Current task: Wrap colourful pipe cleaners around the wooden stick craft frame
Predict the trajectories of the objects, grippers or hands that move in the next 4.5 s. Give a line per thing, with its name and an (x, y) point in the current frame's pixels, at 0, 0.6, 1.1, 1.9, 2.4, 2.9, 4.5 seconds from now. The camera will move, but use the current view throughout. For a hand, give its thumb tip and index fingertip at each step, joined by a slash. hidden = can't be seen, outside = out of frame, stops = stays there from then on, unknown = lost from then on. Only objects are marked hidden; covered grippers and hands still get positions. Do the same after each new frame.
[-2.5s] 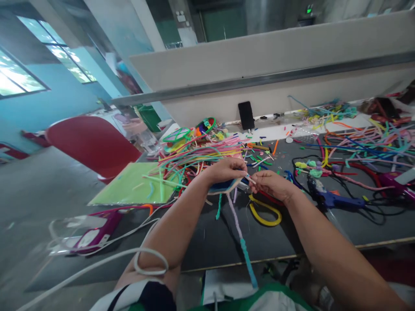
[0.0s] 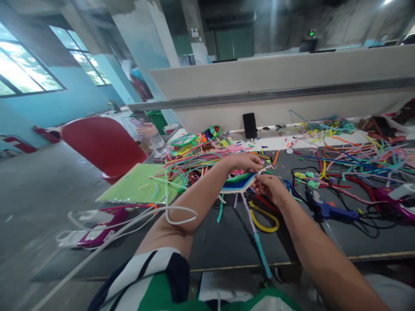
woven pipe cleaner kite frame with tail: (239, 181) (252, 168) (252, 168) (254, 171) (256, 170) (256, 169) (260, 167)
left hand: (262, 169)/(260, 170) (234, 168)/(233, 173) (236, 171)/(234, 176) (237, 175)/(240, 175) (201, 163)/(201, 164) unknown
right hand: (256, 175)/(254, 180) (271, 166)/(270, 170) (272, 165)/(270, 170) (270, 167)/(267, 170) (273, 168)/(268, 170) (272, 168)/(267, 170) (276, 166)/(273, 169)

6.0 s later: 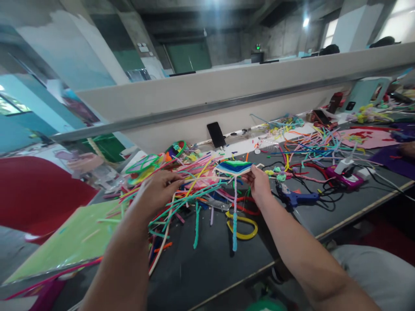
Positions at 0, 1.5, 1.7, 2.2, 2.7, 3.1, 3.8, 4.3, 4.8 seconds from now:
woven pipe cleaner kite frame with tail: (234, 168) (222, 174) (222, 170) (232, 162) (212, 166) (218, 168) (212, 167) (214, 168) (205, 166)
cream pipe cleaner: hidden (217, 188) (222, 184) (229, 175) (208, 179) (194, 193) (210, 181) (220, 179) (214, 177)
left hand: (187, 181)/(187, 183) (206, 175)/(210, 172) (205, 176)/(207, 171) (218, 179)/(220, 180) (216, 180)/(215, 181) (221, 183)/(221, 182) (216, 180)/(216, 180) (217, 181)/(215, 180) (209, 178)/(208, 179)
right hand: (251, 165)/(248, 168) (237, 171)/(232, 172) (241, 167)/(237, 168) (254, 163)/(250, 164) (244, 168)/(245, 165) (227, 186)/(225, 181) (228, 191)/(214, 183) (240, 174)/(234, 168) (240, 174)/(247, 168)

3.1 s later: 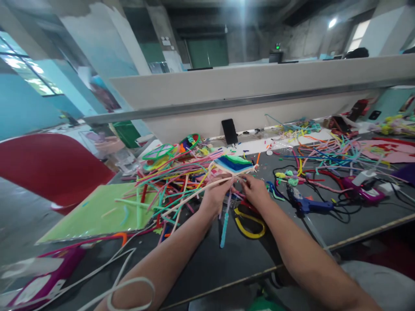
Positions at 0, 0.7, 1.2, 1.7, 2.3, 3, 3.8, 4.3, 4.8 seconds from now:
woven pipe cleaner kite frame with tail: (233, 164) (229, 162) (230, 164) (222, 161) (235, 165) (235, 169) (235, 173) (240, 176) (244, 178)
cream pipe cleaner: (209, 186) (226, 176) (235, 176) (229, 173) (236, 177) (236, 180) (227, 178) (237, 178) (246, 178)
left hand: (236, 179)/(235, 178) (232, 176)/(231, 176) (232, 177)/(230, 176) (225, 173)/(223, 174) (236, 180)/(236, 177) (233, 182)/(235, 181) unknown
right hand: (240, 183)/(238, 178) (242, 188)/(230, 178) (256, 173)/(250, 166) (255, 173)/(262, 168) (242, 177)/(243, 177) (242, 180)/(242, 178) (237, 182)/(229, 173) (216, 180)/(213, 179) (257, 161)/(252, 163)

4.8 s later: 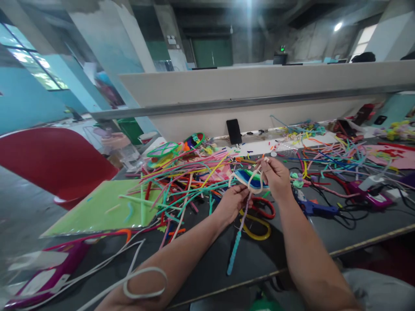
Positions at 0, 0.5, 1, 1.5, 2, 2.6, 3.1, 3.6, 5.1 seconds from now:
woven pipe cleaner kite frame with tail: (250, 179) (249, 180) (252, 179) (250, 180) (249, 181) (245, 180) (247, 179) (241, 174) (236, 170)
cream pipe cleaner: (252, 179) (256, 181) (260, 182) (257, 180) (256, 181) (254, 184) (255, 182) (245, 172) (239, 173)
left hand: (251, 190)/(252, 190) (255, 195)/(253, 193) (255, 197)/(254, 195) (253, 196)/(252, 194) (252, 196)/(252, 194) (252, 196)/(251, 194) (252, 195)/(251, 193) (243, 187)/(241, 187) (236, 183)/(236, 184)
right hand: (265, 162)/(258, 163) (266, 161)/(260, 160) (274, 159)/(268, 159) (273, 160)/(267, 160) (264, 161)/(257, 160) (264, 160)/(260, 168) (268, 160)/(263, 167) unknown

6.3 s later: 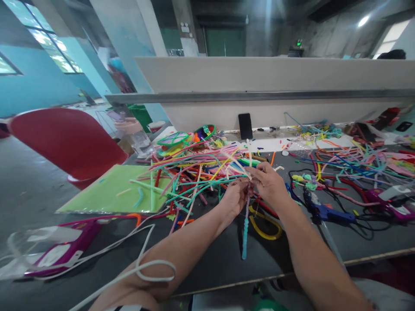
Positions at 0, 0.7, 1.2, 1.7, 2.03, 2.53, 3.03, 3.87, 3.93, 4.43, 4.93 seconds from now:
woven pipe cleaner kite frame with tail: (248, 165) (250, 166) (254, 164) (250, 171) (249, 172) (250, 171) (260, 161) (263, 156) (263, 156) (259, 154) (249, 143)
cream pipe cleaner: (246, 172) (249, 170) (253, 171) (257, 170) (257, 171) (260, 169) (265, 170) (252, 163) (251, 163) (262, 165) (251, 153)
left hand: (251, 181)/(249, 183) (250, 179)/(250, 182) (230, 162)/(226, 152) (247, 174)/(247, 175) (244, 173)/(242, 175) (246, 170)/(245, 165) (255, 175)/(255, 174) (246, 176)/(251, 169) (249, 176)/(254, 167) (256, 173)/(255, 168) (252, 166)/(250, 161)
right hand: (255, 178)/(247, 173) (253, 175)/(252, 177) (259, 174)/(257, 177) (254, 178)/(252, 179) (256, 181)/(253, 181) (256, 179)/(253, 181) (264, 172)/(261, 174) (265, 167)/(262, 170) (265, 167)/(262, 170) (267, 166)/(263, 165) (267, 168)/(269, 159)

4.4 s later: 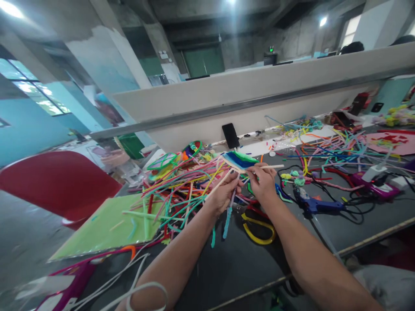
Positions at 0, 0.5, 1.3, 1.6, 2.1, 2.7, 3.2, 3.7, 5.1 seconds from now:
woven pipe cleaner kite frame with tail: (240, 162) (226, 154) (252, 155) (241, 164) (229, 173) (229, 172) (236, 167) (236, 167) (241, 161)
cream pipe cleaner: (245, 171) (229, 164) (253, 167) (248, 174) (227, 195) (230, 189) (236, 181) (237, 179) (242, 175)
left hand: (239, 181)/(239, 176) (232, 176)/(231, 171) (245, 198)/(252, 183) (220, 170)/(220, 162) (234, 183)/(234, 184) (231, 179)/(233, 178) (232, 183)/(235, 183) (233, 181)/(235, 182) (230, 172)/(229, 177)
right hand: (249, 172)/(246, 171) (249, 174)/(252, 164) (254, 170)/(254, 173) (248, 176)/(250, 181) (229, 194)/(236, 199) (232, 187)/(236, 193) (237, 180)/(240, 185) (238, 180)/(242, 184) (246, 174)/(247, 179)

